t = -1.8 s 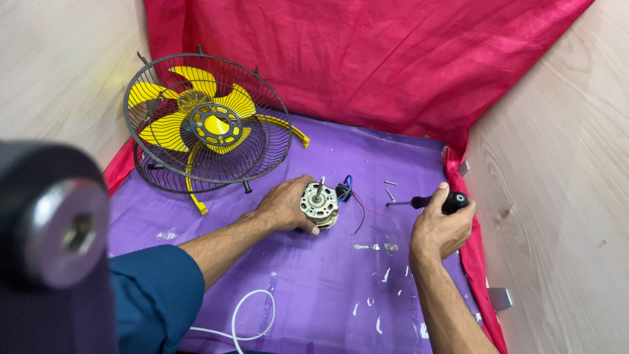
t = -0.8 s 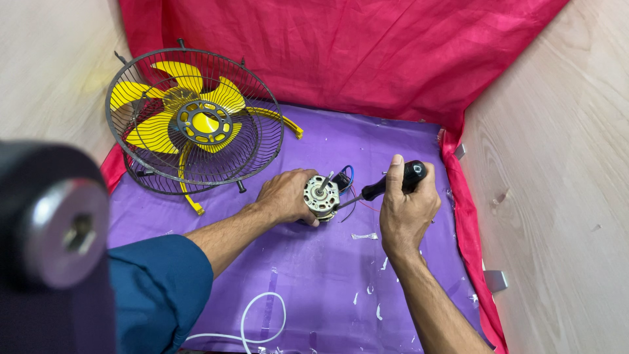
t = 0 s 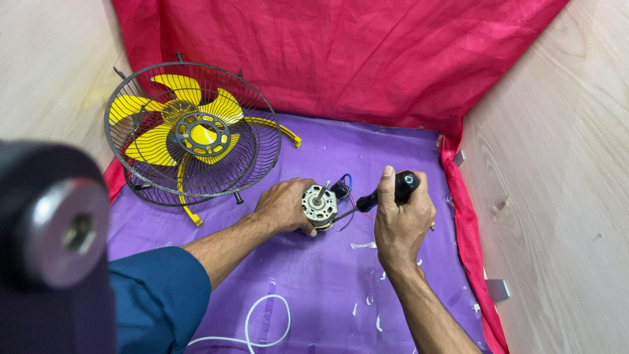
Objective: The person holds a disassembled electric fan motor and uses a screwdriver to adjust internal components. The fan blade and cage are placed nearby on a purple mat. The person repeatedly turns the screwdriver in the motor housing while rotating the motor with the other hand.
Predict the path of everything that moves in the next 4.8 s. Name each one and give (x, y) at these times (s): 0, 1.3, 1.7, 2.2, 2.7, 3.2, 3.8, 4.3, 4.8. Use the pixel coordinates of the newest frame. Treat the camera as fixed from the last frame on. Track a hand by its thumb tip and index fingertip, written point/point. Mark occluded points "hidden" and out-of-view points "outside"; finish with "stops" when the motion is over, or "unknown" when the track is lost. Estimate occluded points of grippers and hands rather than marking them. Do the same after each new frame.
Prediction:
black-handled screwdriver: (374, 200) (358, 190) (356, 189) (354, 192) (356, 191) (355, 190) (355, 190) (362, 196) (362, 197)
right hand: (387, 169)/(392, 187) (364, 164)/(372, 142) (365, 162)/(365, 139) (355, 168)/(361, 147) (359, 160)/(361, 144) (361, 159)/(362, 139) (358, 164)/(365, 144) (372, 171)/(376, 150) (366, 165)/(375, 149)

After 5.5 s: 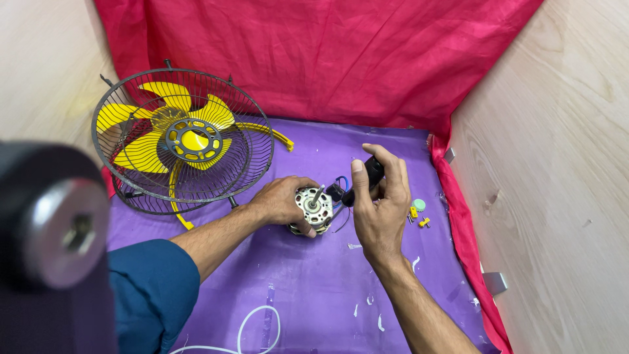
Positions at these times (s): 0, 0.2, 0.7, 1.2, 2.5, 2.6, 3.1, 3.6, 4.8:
right hand: (356, 165)/(365, 148) (361, 167)/(368, 136) (362, 172)/(367, 144) (370, 169)/(378, 137) (351, 170)/(365, 147) (355, 168)/(368, 143) (351, 166)/(365, 140) (361, 168)/(374, 142) (344, 174)/(357, 142)

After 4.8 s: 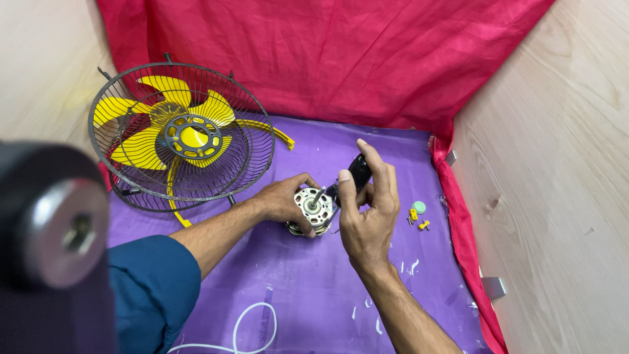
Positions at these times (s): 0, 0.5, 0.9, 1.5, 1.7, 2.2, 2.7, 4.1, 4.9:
right hand: (345, 175)/(359, 144) (342, 167)/(356, 146) (351, 168)/(365, 144) (359, 172)/(375, 149) (367, 170)/(375, 143) (361, 171)/(374, 144) (364, 167)/(374, 148) (360, 156)/(366, 141) (353, 175)/(369, 152)

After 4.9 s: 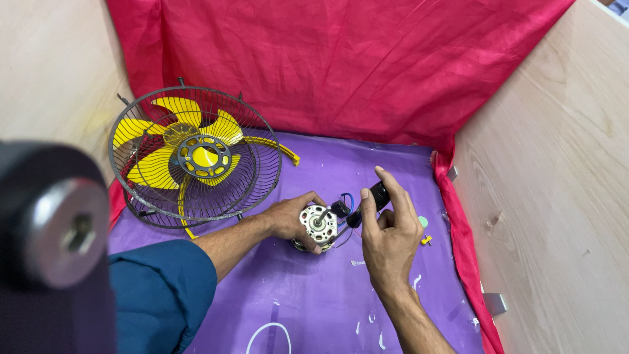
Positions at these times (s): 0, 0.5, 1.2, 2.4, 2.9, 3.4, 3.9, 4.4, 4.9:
right hand: (364, 195)/(378, 173) (356, 186)/(362, 164) (363, 187)/(378, 169) (383, 186)/(384, 162) (371, 185)/(377, 164) (364, 195)/(371, 168) (373, 197)/(382, 170) (376, 192)/(385, 168) (364, 189)/(375, 168)

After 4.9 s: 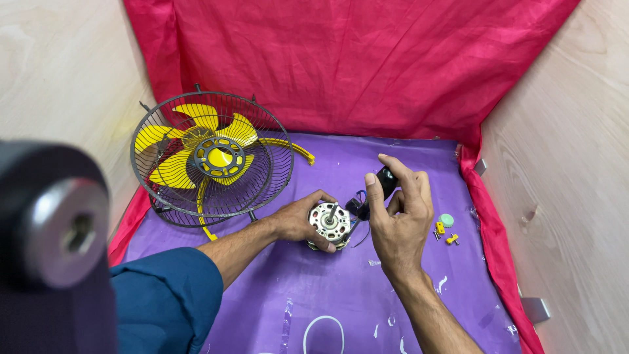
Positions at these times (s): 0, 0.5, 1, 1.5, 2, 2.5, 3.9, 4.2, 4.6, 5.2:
black-handled screwdriver: (370, 205) (370, 203) (370, 204) (365, 206) (382, 203) (390, 190) (368, 203) (371, 202) (369, 201) (375, 200)
left hand: (330, 253)/(334, 205) (333, 252)/(335, 204) (333, 252)/(334, 204) (333, 253)/(334, 205) (332, 253)/(335, 205) (334, 241)/(321, 210) (333, 240)/(336, 208) stops
right hand: (370, 178)/(382, 156) (375, 178)/(385, 153) (374, 182)/(380, 158) (364, 174)/(372, 159) (389, 168)/(405, 149) (406, 160)/(423, 142) (372, 173)/(379, 152) (373, 170)/(378, 153) (372, 175)/(379, 154) (388, 167)/(389, 146)

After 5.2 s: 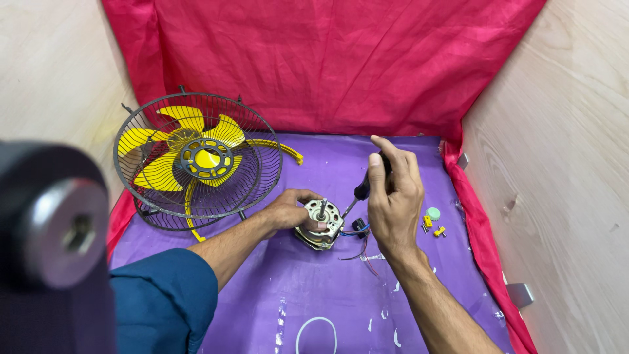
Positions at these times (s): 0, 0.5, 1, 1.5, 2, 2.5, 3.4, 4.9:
right hand: (374, 155)/(374, 135) (368, 165)/(365, 140) (370, 163)/(370, 136) (366, 158)/(369, 132) (352, 155)/(359, 137) (360, 156)/(369, 136) (359, 155)/(367, 129) (366, 149)/(370, 132)

